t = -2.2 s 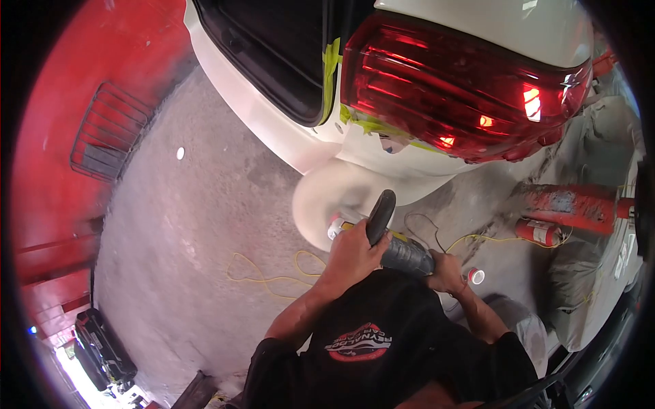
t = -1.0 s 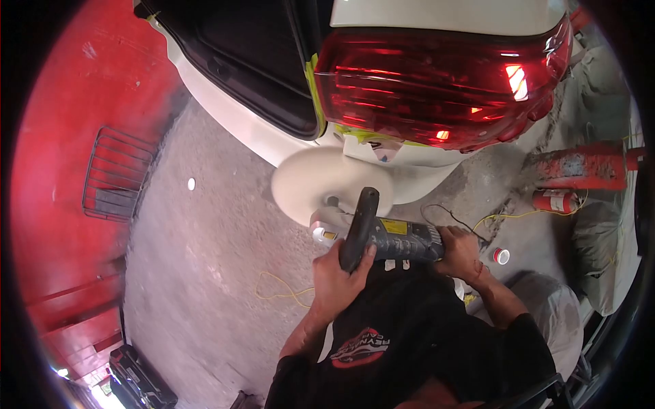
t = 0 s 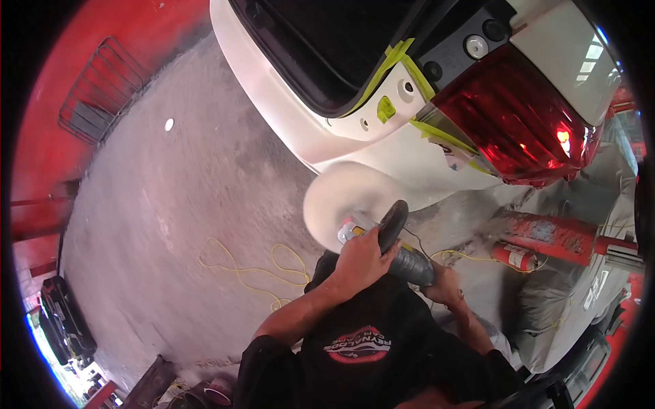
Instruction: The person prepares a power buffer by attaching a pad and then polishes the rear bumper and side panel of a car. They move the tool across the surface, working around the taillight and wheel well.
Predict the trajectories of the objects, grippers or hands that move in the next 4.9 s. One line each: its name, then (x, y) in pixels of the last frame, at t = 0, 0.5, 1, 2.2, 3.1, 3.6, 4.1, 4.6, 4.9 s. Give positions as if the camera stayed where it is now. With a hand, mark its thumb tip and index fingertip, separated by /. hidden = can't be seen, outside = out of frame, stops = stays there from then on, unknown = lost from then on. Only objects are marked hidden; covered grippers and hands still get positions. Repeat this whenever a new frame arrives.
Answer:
power buffer with round cream pad: (366, 234) (380, 234) (433, 242) (403, 254) (377, 250) (404, 253) (411, 253) (351, 245) (328, 233)
left hand: (399, 242)/(380, 239) (415, 253)/(394, 250) (480, 284)/(462, 275) (438, 254)/(422, 256) (398, 254)/(385, 256) (438, 286)/(430, 274) (416, 294)/(420, 274) (344, 272)/(338, 264) (307, 255)/(307, 251)
right hand: (424, 284)/(427, 270) (434, 279)/(437, 262) (478, 277)/(482, 252) (452, 275)/(450, 264) (405, 286)/(409, 271) (385, 303)/(390, 293) (374, 303)/(378, 294) (325, 291)/(335, 284) (312, 281)/(324, 276)

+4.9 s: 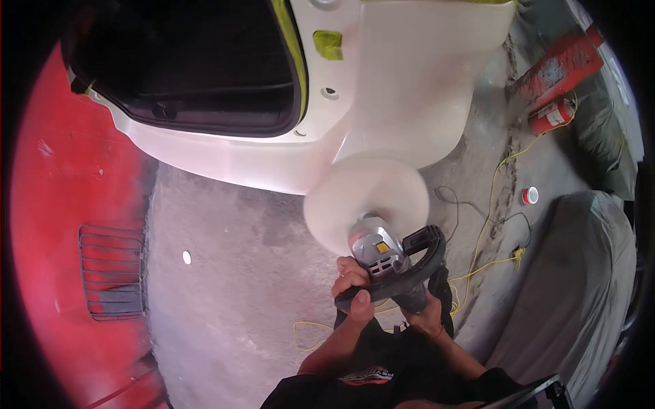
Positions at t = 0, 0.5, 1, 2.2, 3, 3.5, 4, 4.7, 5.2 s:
power buffer with round cream pad: (379, 247) (435, 225) (361, 251) (445, 217) (370, 257) (324, 264) (452, 214) (365, 259) (340, 265)
left hand: (369, 294)/(368, 288) (438, 270)/(422, 267) (341, 292)/(351, 282) (475, 252)/(464, 241) (382, 296)/(374, 290) (338, 305)/(341, 302) (468, 257)/(452, 249) (364, 300)/(365, 293) (336, 306)/(345, 302)
right hand: (403, 306)/(412, 290) (399, 304)/(406, 294) (389, 299)/(398, 282) (432, 283)/(437, 263) (400, 297)/(404, 277) (382, 301)/(381, 279) (433, 274)/(426, 267) (406, 299)/(411, 278) (399, 298)/(402, 276)

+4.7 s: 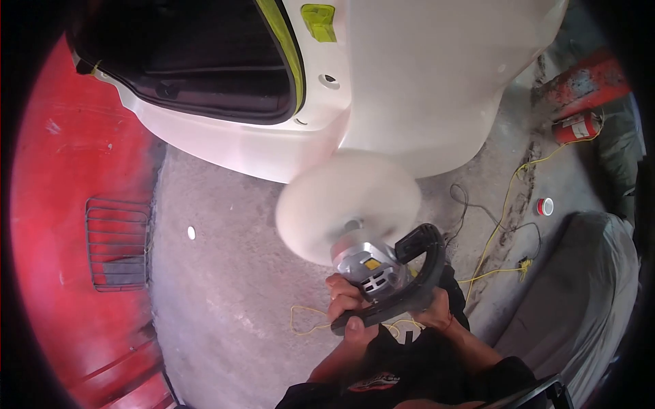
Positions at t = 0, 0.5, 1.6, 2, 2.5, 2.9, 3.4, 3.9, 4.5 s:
power buffer with round cream pad: (367, 265) (341, 269) (431, 219) (491, 207) (566, 140) (537, 146) (495, 216) (515, 161) (545, 103)
left hand: (358, 319)/(361, 308) (329, 320)/(340, 313) (455, 352)/(452, 311) (553, 367)/(535, 326) (636, 213)/(635, 196) (597, 175)/(594, 167) (550, 238)/(549, 225) (570, 183)/(569, 173) (592, 127)/(585, 119)
right hand: (406, 307)/(413, 285) (399, 307)/(405, 284) (455, 266)/(468, 246) (461, 290)/(469, 258) (522, 278)/(520, 257) (510, 266)/(506, 251) (484, 308)/(481, 296) (500, 270)/(495, 256) (527, 225)/(516, 208)

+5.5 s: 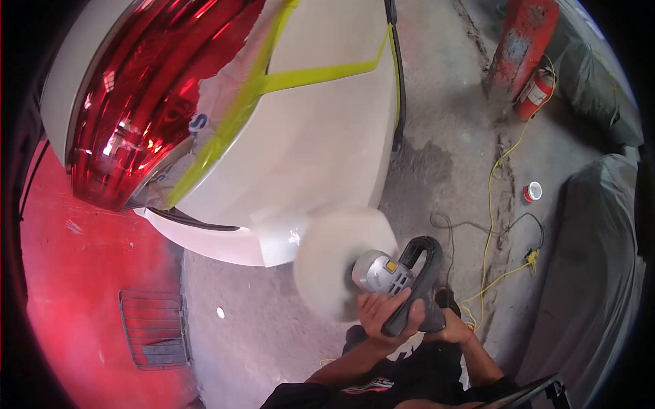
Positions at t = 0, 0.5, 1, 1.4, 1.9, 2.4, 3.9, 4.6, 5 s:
power buffer with round cream pad: (381, 275) (375, 258) (389, 201) (389, 209) (353, 279) (340, 294) (299, 288) (381, 200) (405, 201)
left hand: (419, 300)/(408, 289) (409, 299)/(404, 290) (451, 254)/(450, 238) (443, 258)/(440, 241) (365, 325)/(355, 313) (322, 339)/(321, 323) (265, 381)/(287, 353) (457, 274)/(440, 247) (475, 201)/(465, 186)
right hand: (425, 339)/(425, 326) (406, 314)/(403, 295) (401, 291)/(395, 257) (417, 271)/(402, 251) (408, 325)/(407, 305) (408, 345)/(415, 326) (398, 330)/(405, 303) (436, 308)/(435, 283) (437, 304)/(434, 294)

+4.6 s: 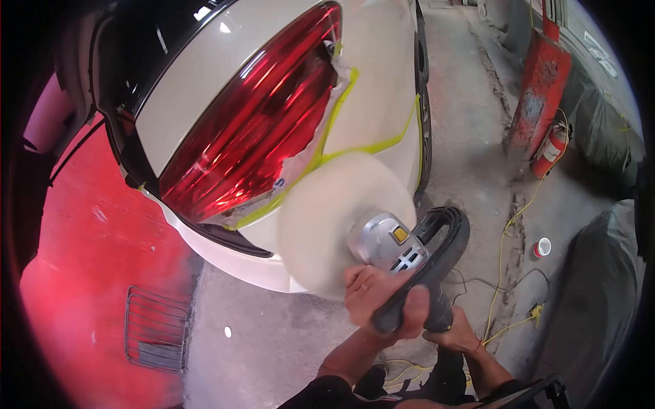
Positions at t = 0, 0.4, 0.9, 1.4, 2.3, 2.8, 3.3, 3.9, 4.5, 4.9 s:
power buffer with round cream pad: (387, 244) (409, 249) (422, 242) (436, 200) (445, 133) (437, 183) (420, 240) (444, 183) (447, 162) (428, 245)
left hand: (420, 288)/(410, 271) (458, 251)/(451, 239) (464, 237)/(458, 229) (477, 183)/(470, 177) (480, 115)/(473, 117) (478, 155)/(471, 148) (476, 200)/(466, 186) (476, 160)/(468, 149) (473, 142)/(466, 133) (473, 217)/(464, 205)
right hand: (424, 336)/(427, 317) (429, 337)/(428, 330) (437, 329)/(435, 323) (466, 282)/(456, 271) (492, 202)/(478, 203) (489, 250)/(475, 247) (472, 281)/(454, 275) (494, 223)/(485, 217) (492, 211)/(484, 207) (481, 277)/(467, 269)

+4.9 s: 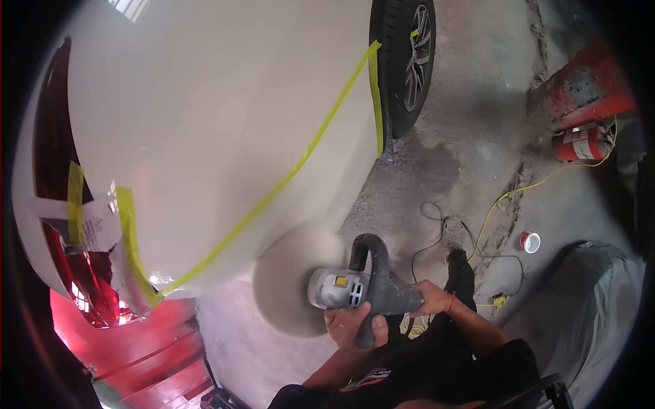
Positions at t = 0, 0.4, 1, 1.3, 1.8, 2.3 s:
power buffer with round cream pad: (343, 289) (379, 221) (339, 273) (335, 280) (381, 181) (316, 276)
left hand: (382, 315)/(372, 303) (424, 249)/(414, 236) (376, 303)/(357, 297) (376, 300)/(354, 285) (424, 235)/(410, 231) (354, 314)/(341, 312)
right hand: (410, 315)/(403, 295) (426, 271)/(424, 252) (397, 282)/(394, 262) (397, 281)/(389, 261) (412, 228)/(411, 213) (380, 260)/(373, 239)

